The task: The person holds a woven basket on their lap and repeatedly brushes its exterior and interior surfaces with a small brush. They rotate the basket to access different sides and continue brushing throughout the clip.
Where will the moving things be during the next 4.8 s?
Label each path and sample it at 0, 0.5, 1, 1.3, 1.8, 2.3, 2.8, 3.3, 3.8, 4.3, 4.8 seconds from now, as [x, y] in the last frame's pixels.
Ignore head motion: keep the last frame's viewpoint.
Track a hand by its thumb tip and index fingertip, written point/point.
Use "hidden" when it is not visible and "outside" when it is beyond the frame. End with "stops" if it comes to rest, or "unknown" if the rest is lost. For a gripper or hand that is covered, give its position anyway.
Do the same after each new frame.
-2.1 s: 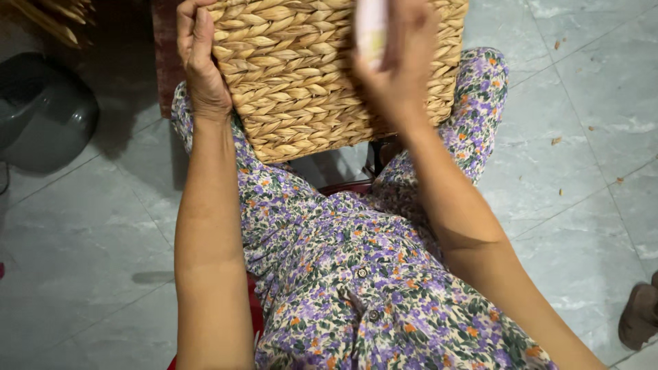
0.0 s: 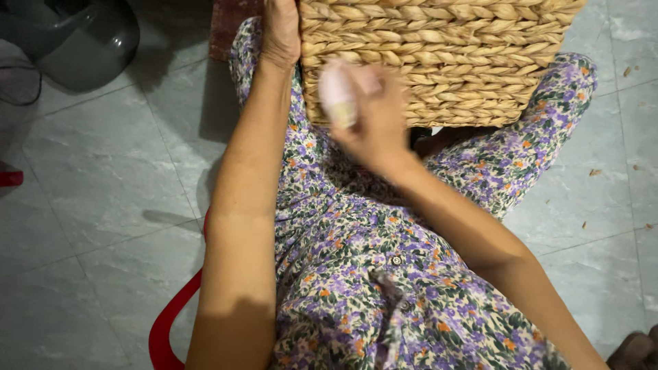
rectangular woven basket: hidden hidden hidden [406, 56] [409, 53] [420, 52] [417, 58] [418, 61] [413, 63] [411, 64] [401, 69]
small pink scrub brush: [338, 95] [447, 106] [447, 101] [494, 97] [526, 90] [567, 54] [568, 50] [556, 34] [536, 28] [568, 41] [450, 47]
right hand: [344, 124]/[357, 73] [438, 124]/[472, 84] [441, 114]/[484, 79] [469, 112]/[524, 78] [493, 101]/[556, 74] [519, 73]/[598, 32] [521, 57]/[605, 24] [519, 33]/[608, 3] [514, 17]/outside [535, 31]/[611, 6] [434, 71]/[496, 32]

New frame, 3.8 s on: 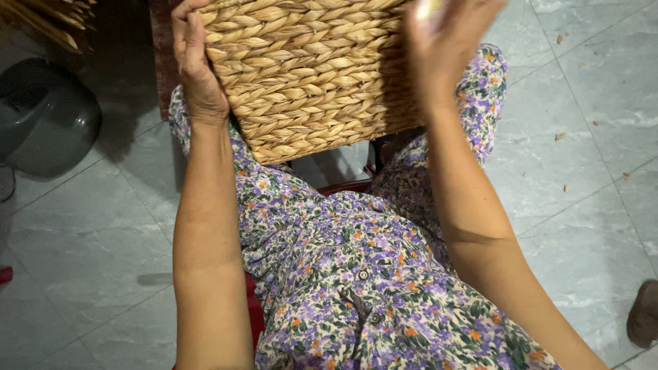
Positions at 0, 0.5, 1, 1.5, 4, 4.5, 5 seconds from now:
rectangular woven basket: [329, 68] [327, 69] [320, 76] [318, 83] [347, 58] [345, 55] [343, 52]
small pink scrub brush: [430, 10] [464, 14] [359, 46] [346, 83] [220, 93] [326, 72] [314, 93]
left hand: [191, 18]/[205, 7] [186, 24]/[201, 17] [184, 26]/[196, 14] [184, 32]/[193, 8] [199, 37]/[214, 28] unknown
right hand: [408, 5]/outside [433, 13]/outside [355, 70]/[393, 22] [341, 101]/[369, 57] [237, 123]/[222, 64] [313, 98]/[337, 47] [310, 123]/[319, 67]

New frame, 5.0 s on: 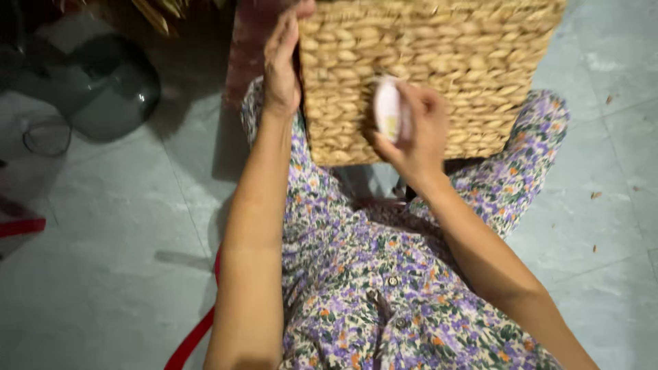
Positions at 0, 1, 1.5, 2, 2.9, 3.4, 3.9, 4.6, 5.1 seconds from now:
rectangular woven basket: [422, 78] hidden hidden [414, 88] [402, 90] [401, 91] [396, 90] [398, 86] [398, 85]
small pink scrub brush: [389, 109] [425, 137] [339, 157] [468, 141] [410, 126] [567, 103] [528, 88] [535, 54] [443, 131]
right hand: [377, 135]/[401, 87] [411, 153]/[441, 115] [340, 177]/[336, 142] [444, 156]/[489, 125] [405, 142]/[438, 105] [543, 104]/[612, 81] [514, 90]/[565, 66] [532, 50]/[575, 28] [429, 140]/[472, 114]

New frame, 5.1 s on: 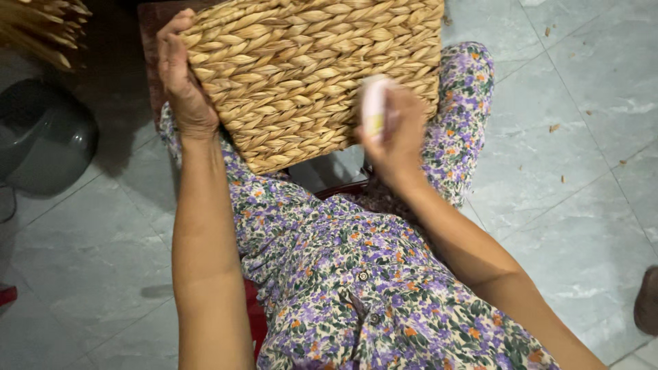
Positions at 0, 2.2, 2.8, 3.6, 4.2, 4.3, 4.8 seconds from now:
rectangular woven basket: [317, 74] [323, 74] [330, 72] [352, 116] [349, 127] [342, 117] [342, 105]
small pink scrub brush: [375, 110] [454, 34] [483, 62] [480, 64] [478, 66] [484, 59] [499, 34]
left hand: [171, 38]/[188, 24] [189, 46]/[206, 34] [126, 67]/[155, 30] [141, 84]/[180, 107] [221, 142]/[188, 87] [204, 139]/[173, 86] [191, 133]/[140, 85]
right hand: [365, 122]/[397, 86] [475, 16]/outside [508, 62]/[476, 18] [499, 62]/[472, 27] [496, 86]/[478, 48] [492, 78]/[477, 39] [510, 41]/outside

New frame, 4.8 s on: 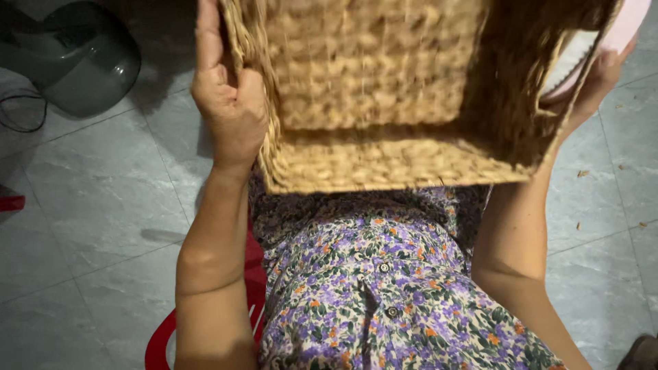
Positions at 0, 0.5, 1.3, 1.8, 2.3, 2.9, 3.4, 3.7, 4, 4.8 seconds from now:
rectangular woven basket: [411, 80] [392, 69] [409, 62] [386, 70] [388, 71] [420, 56] [423, 57] [424, 60] [425, 56] [401, 79]
small pink scrub brush: [594, 46] [564, 38] [309, 21] [552, 13] [451, 12] [338, 9] [313, 22] [311, 138] [334, 29] [441, 156]
left hand: [249, 69]/outside [251, 65]/outside [269, 50]/[236, 2] [271, 65]/[231, 11] [268, 74]/[231, 9] [285, 86]/[257, 8] [250, 68]/[270, 12] [226, 55]/[276, 16] [237, 52]/[281, 18] [288, 82]/[267, 28]
right hand: [607, 54]/[625, 4] [577, 47]/[596, 9] [293, 62]/outside [512, 18]/outside [433, 31]/outside [316, 19]/outside [302, 54]/outside [316, 172]/[299, 116] [316, 68]/[335, 9] [431, 185]/[443, 135]

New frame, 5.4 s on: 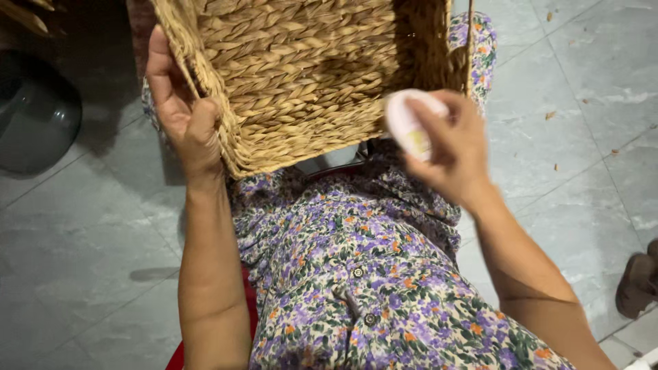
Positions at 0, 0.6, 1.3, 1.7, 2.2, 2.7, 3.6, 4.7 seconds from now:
rectangular woven basket: [321, 62] [319, 64] [339, 77] [356, 60] [354, 56] [343, 73] [345, 71] [290, 36]
small pink scrub brush: [414, 125] [423, 113] [435, 95] [311, 112] [297, 106] [401, 86] [397, 105] [279, 86]
left hand: [211, 102]/[164, 35] [211, 107]/[164, 45] [215, 120]/[185, 81] [215, 120]/[182, 80] [221, 109]/[188, 68] [221, 114]/[186, 71] [221, 114]/[186, 68] [210, 84]/[175, 41]

